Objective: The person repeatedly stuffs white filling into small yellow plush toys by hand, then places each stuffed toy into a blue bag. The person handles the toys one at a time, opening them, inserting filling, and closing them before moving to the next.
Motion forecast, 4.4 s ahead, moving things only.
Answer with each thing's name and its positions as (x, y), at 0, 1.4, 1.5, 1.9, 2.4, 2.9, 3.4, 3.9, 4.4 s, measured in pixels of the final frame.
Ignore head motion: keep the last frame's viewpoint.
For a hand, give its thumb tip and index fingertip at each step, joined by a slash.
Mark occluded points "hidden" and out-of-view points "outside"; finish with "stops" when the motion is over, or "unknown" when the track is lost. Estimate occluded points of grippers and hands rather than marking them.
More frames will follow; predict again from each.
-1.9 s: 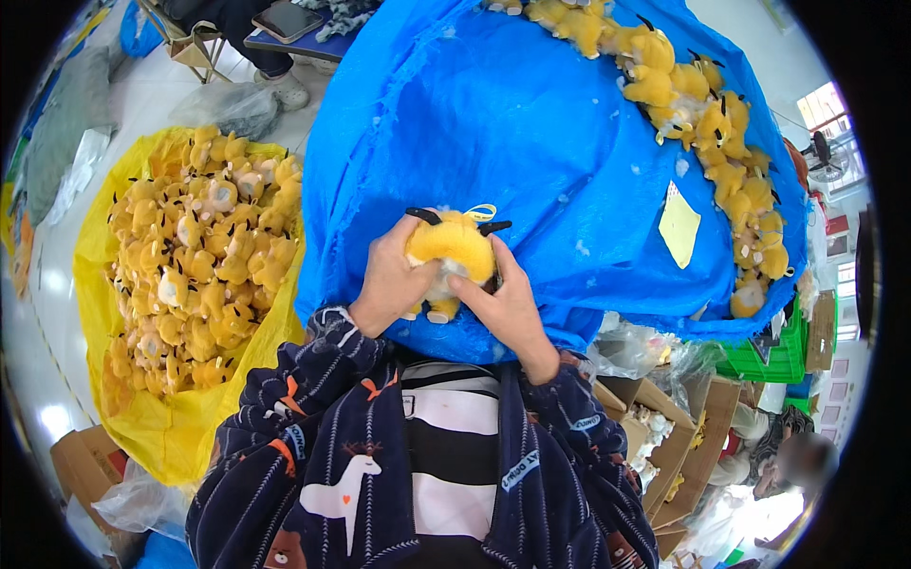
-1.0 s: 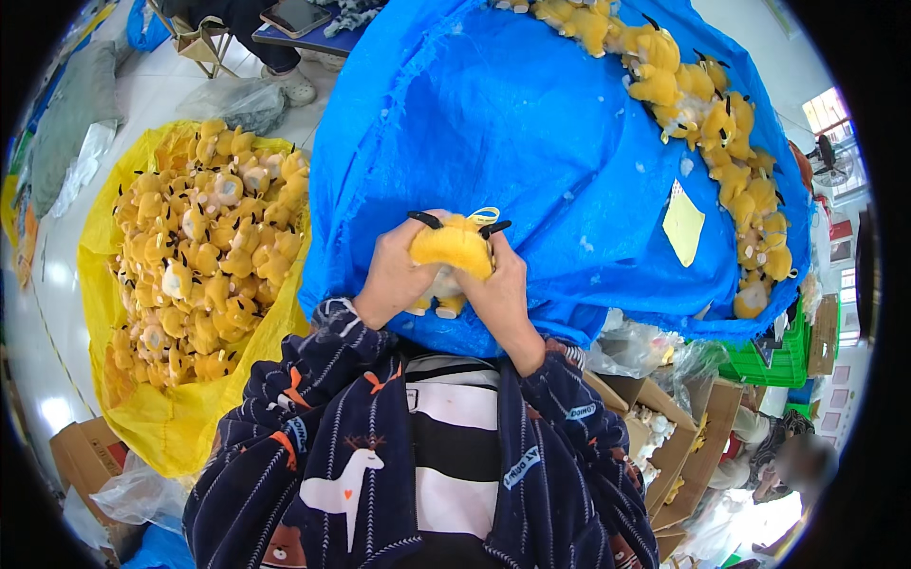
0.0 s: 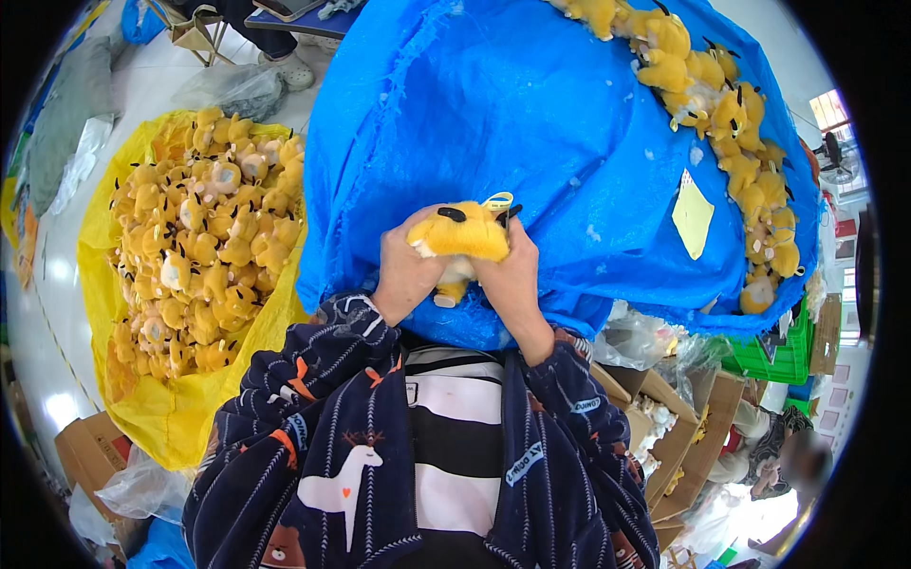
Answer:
yellow plush toy: (457, 245) (464, 222) (457, 218) (451, 218) (442, 207) (411, 195) (422, 196) (420, 196) (428, 201)
small thread snips: hidden (471, 270) (483, 264) (515, 255) (476, 298) (512, 313) (472, 304) (496, 264) (478, 313)
left hand: (453, 241)/(452, 210) (460, 253)/(444, 189) (458, 252)/(446, 194) (456, 243)/(457, 204) (445, 222)/(438, 189) (423, 216)/(408, 188) (434, 218)/(419, 187) (430, 204)/(429, 182) (440, 211)/(431, 182)
right hand: (466, 239)/(482, 220) (461, 270)/(462, 244) (463, 262)/(471, 242) (491, 249)/(498, 226) (467, 302)/(462, 262) (474, 287)/(487, 287) (438, 293)/(455, 278) (461, 271)/(452, 283) (443, 288)/(458, 274)

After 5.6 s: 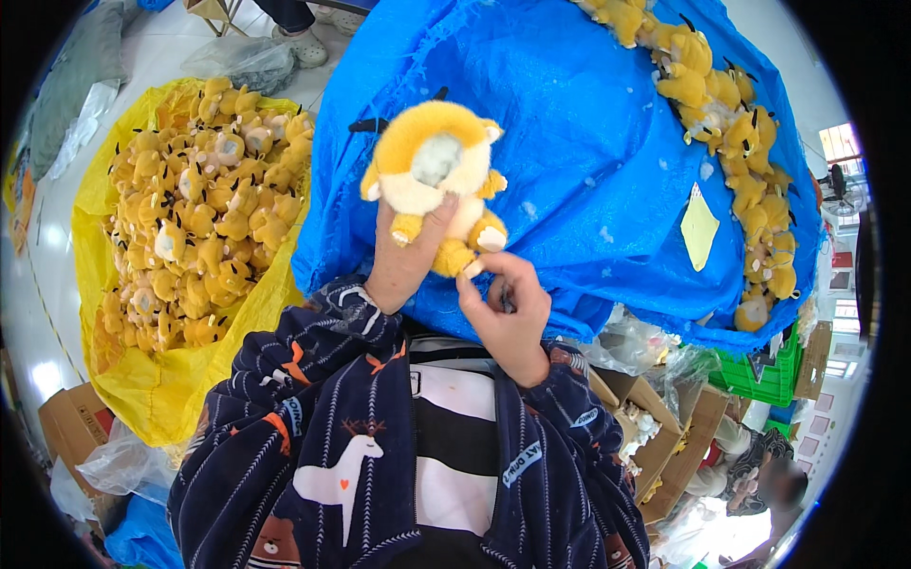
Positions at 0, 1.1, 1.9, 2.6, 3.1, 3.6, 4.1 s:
yellow plush toy: (436, 182) (448, 198) (437, 191) (449, 201) (450, 209) (491, 199) (461, 235)
small thread snips: (504, 296) (506, 299) (531, 297) (528, 304) (538, 248) (528, 271) (518, 291)
left hand: (453, 204)/(435, 169) (456, 235)/(446, 192) (442, 220)/(434, 184) (454, 212)/(454, 182) (452, 220)/(456, 194) (461, 232)/(443, 175) (426, 193)/(456, 182)
right hand: (457, 282)/(482, 257) (480, 280)/(498, 257) (481, 283)/(510, 265) (482, 293)/(494, 260) (519, 245)/(499, 229) (493, 251)/(513, 235) (476, 285)/(503, 256)

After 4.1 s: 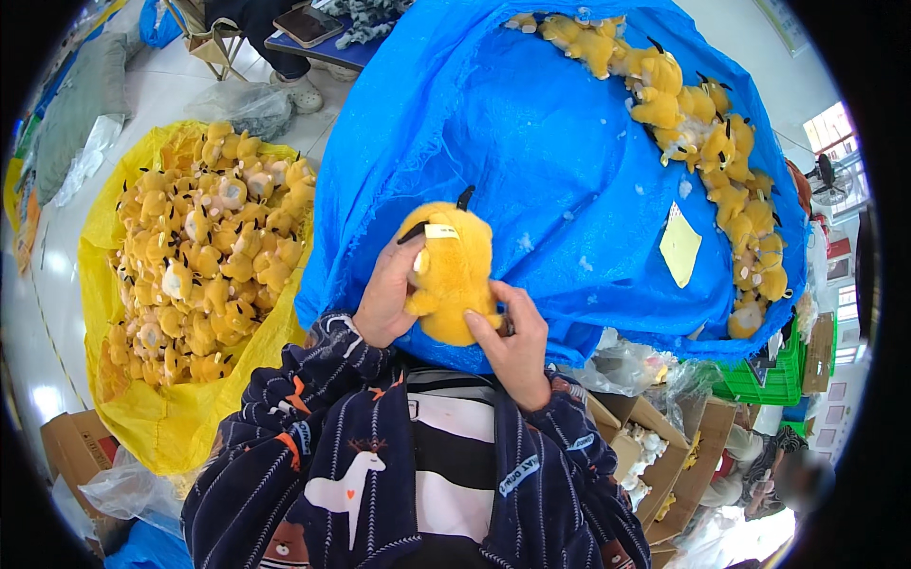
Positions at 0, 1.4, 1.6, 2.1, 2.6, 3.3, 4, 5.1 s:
yellow plush toy: (656, 90) (656, 90) (656, 90) (669, 92) (669, 83) (454, 259) (450, 285) (454, 283)
small thread snips: (505, 321) hidden hidden hidden hidden (525, 293) hidden hidden
left hand: (416, 236)/(443, 225) (352, 225)/(374, 222) (432, 263)/(441, 260) (477, 251)/(490, 257) (452, 260)/(461, 260) (461, 283)/(470, 255) (448, 288)/(454, 259) (456, 280)/(455, 242)
right hand: (466, 319)/(490, 290) (620, 132)/(627, 127) (647, 111)/(662, 103) (663, 115)/(685, 101) (653, 96)/(665, 98) (495, 295)/(493, 279) (462, 298)/(484, 271) (462, 280)/(480, 268)

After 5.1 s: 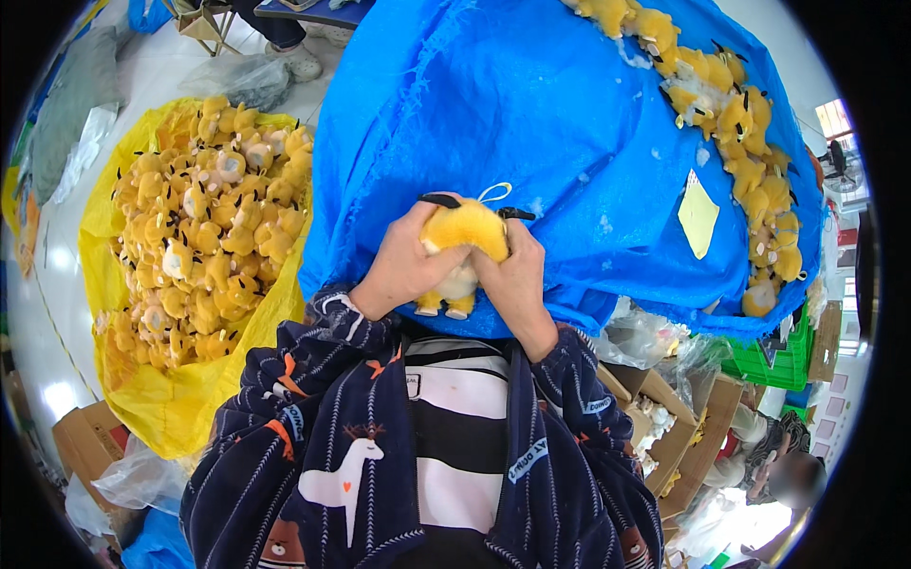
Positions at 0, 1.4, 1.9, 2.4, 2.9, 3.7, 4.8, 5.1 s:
yellow plush toy: (461, 249) (457, 202) (472, 192) (473, 193) (204, 221) hidden hidden hidden
small thread snips: hidden (575, 272) (533, 245) (553, 277) (641, 212) hidden hidden (630, 177)
yellow paper slip: (697, 215) (697, 215) (697, 215) (697, 215) (697, 215) (684, 237) (721, 223) (723, 232)
left hand: (464, 246)/(462, 205) (456, 243)/(455, 199) (469, 241)/(458, 190) (438, 192)/(452, 167) (157, 203)/(181, 151) outside (136, 90)/(155, 53) (146, 150)/(148, 115)
right hand: (470, 246)/(489, 233) (535, 258)/(540, 229) (515, 245)/(511, 252) (513, 271)/(531, 249) (608, 203)/(606, 193) (696, 229)/(710, 210) (737, 223)/(751, 220) (622, 178)/(643, 139)

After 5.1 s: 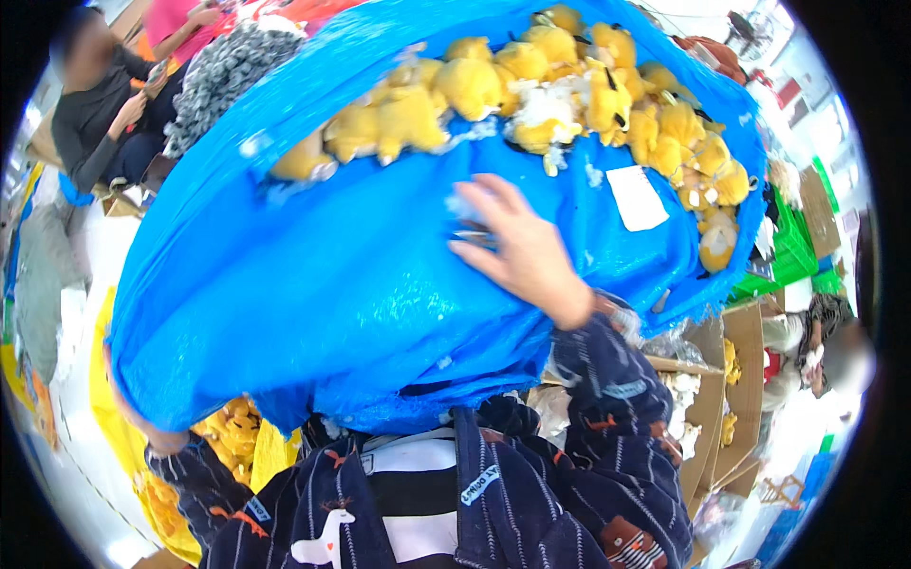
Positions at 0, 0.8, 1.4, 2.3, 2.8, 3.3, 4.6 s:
small thread snips: (475, 235) (758, 227) (669, 291) (736, 222) (639, 114) hidden hidden
large blue woven bag: (413, 242) (447, 246) (475, 263) (489, 236) (451, 219) (480, 226) (454, 208)
right hand: (470, 239)/(471, 189) (733, 213)/(762, 221) (661, 293)/(673, 294) (715, 216)/(711, 222) (619, 127)/(617, 126) (709, 222)/(716, 221) (657, 168)/(661, 176)

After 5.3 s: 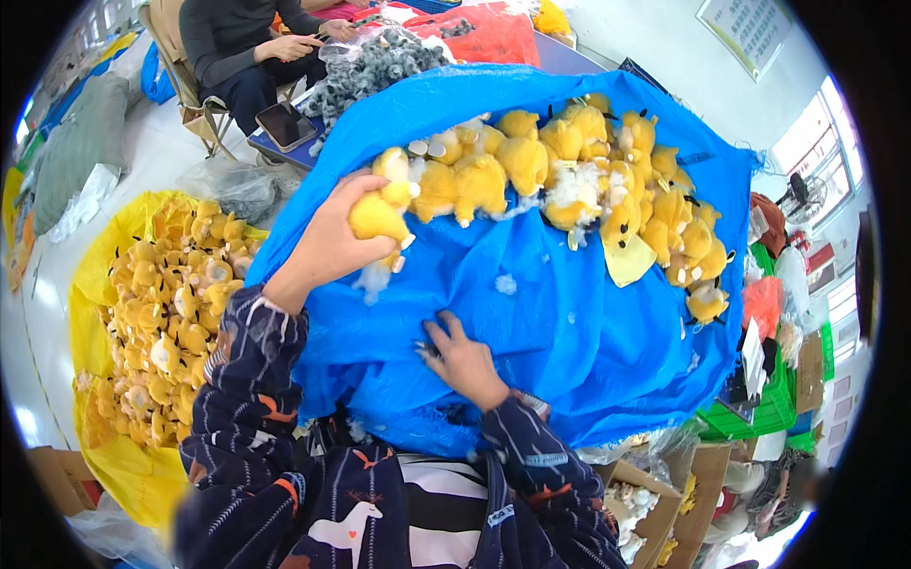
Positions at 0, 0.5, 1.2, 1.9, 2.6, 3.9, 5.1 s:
yellow plush toy: (382, 206) (455, 354) (550, 359) (580, 371) (566, 364) (538, 374) (462, 357)
small thread snips: (427, 349) (508, 361) hidden hidden hidden hidden (515, 360)
tuft of white stuffing: (373, 280) (373, 280) (391, 354) (467, 341) (467, 341) (467, 341) hidden
small tuft of white stuffing: (505, 284) (505, 284) (505, 284) (517, 290) (460, 328) (460, 328) hidden
left hand: (388, 243)/(387, 185) (437, 387)/(439, 331) (387, 358)/(398, 340) (499, 297)/(507, 284) (380, 426)/(384, 419) (384, 312)/(381, 283) (417, 369)/(427, 337)
right hand: (427, 352)/(431, 326) (490, 355)/(473, 341) (572, 371)/(537, 348) (605, 373)/(563, 346) (591, 370)/(552, 350) (561, 378)/(526, 355) (475, 370)/(481, 332)

